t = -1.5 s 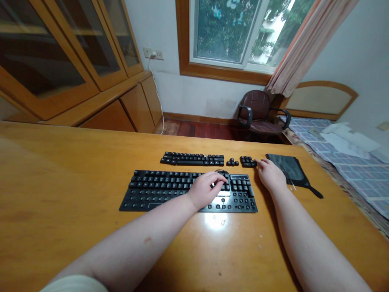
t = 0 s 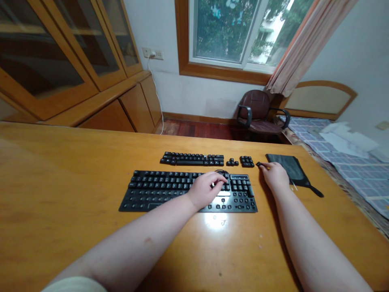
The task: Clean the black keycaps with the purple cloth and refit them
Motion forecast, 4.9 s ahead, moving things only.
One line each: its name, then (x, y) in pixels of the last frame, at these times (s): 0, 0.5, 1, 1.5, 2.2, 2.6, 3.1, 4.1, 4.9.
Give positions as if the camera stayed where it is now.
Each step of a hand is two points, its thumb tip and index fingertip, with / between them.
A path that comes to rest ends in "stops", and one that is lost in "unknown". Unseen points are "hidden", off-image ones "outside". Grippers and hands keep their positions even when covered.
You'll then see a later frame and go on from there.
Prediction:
purple cloth: hidden hidden hidden (270, 169) (256, 191) (236, 193) (222, 170) (219, 181) (219, 181)
small black keycap: (250, 158) (250, 158) (250, 158) (250, 157) (233, 169) (220, 172) (216, 169) stops
left hand: (221, 182)/(226, 183) (222, 182)/(227, 183) (221, 182)/(227, 183) (221, 182)/(226, 183) (223, 183)/(225, 171) (219, 177)/(223, 170) (215, 174)/(215, 167) stops
right hand: (261, 166)/(262, 165) (259, 163)/(259, 165) (262, 161)/(262, 161) (251, 157)/(250, 157) (235, 168)/(235, 160) (221, 174)/(224, 166) (225, 169)/(223, 162) (221, 175)/(220, 168) (218, 175)/(219, 167)

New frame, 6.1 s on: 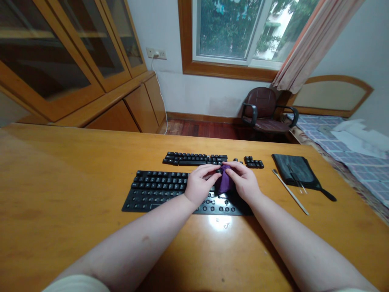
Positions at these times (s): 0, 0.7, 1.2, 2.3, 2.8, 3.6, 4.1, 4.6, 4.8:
purple cloth: (224, 181) (225, 187) (227, 182) (233, 195) (235, 198) (284, 218) (280, 219) hidden hidden
small black keycap: (221, 170) (219, 170) (221, 170) (219, 173) (220, 173) (256, 189) (252, 188) (250, 187) (247, 191)
left hand: (219, 174)/(220, 167) (217, 173)/(219, 166) (220, 175)/(219, 161) (217, 175)/(220, 162) (216, 174)/(219, 162) (231, 196)/(236, 188) (232, 218)/(239, 181) (234, 217)/(238, 181) (235, 214)/(238, 183)
right hand: (225, 171)/(223, 166) (224, 174)/(222, 173) (228, 170)/(224, 169) (225, 175)/(220, 168) (222, 176)/(219, 171) (258, 192)/(255, 188) (256, 191)/(251, 186) (254, 191)/(249, 187) (251, 195)/(247, 192)

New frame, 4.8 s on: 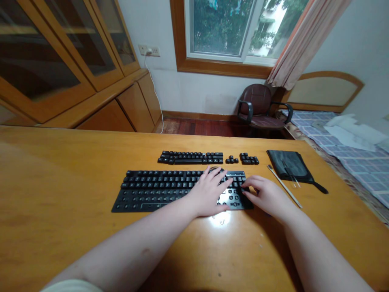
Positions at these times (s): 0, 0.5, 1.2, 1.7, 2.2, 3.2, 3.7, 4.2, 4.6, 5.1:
purple cloth: hidden hidden hidden (272, 207) (286, 188) (261, 164) (264, 164) (239, 197) (239, 195) (223, 174)
small black keycap: (246, 155) (246, 155) (246, 155) (246, 155) (246, 155) (245, 154) (245, 147) (221, 175) (218, 174) (215, 170)
left hand: (230, 211)/(233, 180) (230, 209)/(232, 180) (230, 208)/(232, 180) (230, 208)/(231, 178) (230, 209)/(231, 177) (229, 208)/(230, 176) (230, 201)/(231, 176) (219, 180)/(223, 170) (219, 178)/(221, 169) (215, 174)/(214, 167)
right hand: (246, 191)/(242, 189) (246, 192)/(241, 192) (246, 194)/(243, 198) (254, 181)/(250, 182) (262, 161)/(264, 163) (246, 153)/(247, 155) (244, 148)/(247, 151) (221, 176)/(223, 176) (222, 173)/(222, 173) (222, 167)/(224, 161)

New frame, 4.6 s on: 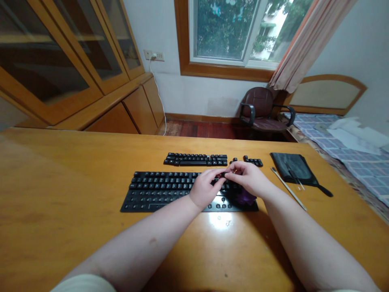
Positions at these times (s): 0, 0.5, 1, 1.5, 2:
purple cloth: (244, 196) (228, 176) (231, 186) (234, 185) (230, 184)
left hand: (224, 179)/(227, 171) (221, 175)/(219, 169) (221, 176)/(218, 171) (221, 177)/(223, 170) (220, 174)/(220, 163)
right hand: (227, 175)/(227, 175) (227, 169)/(229, 162) (225, 172)/(224, 170) (228, 170)/(226, 170) (226, 172)/(223, 172)

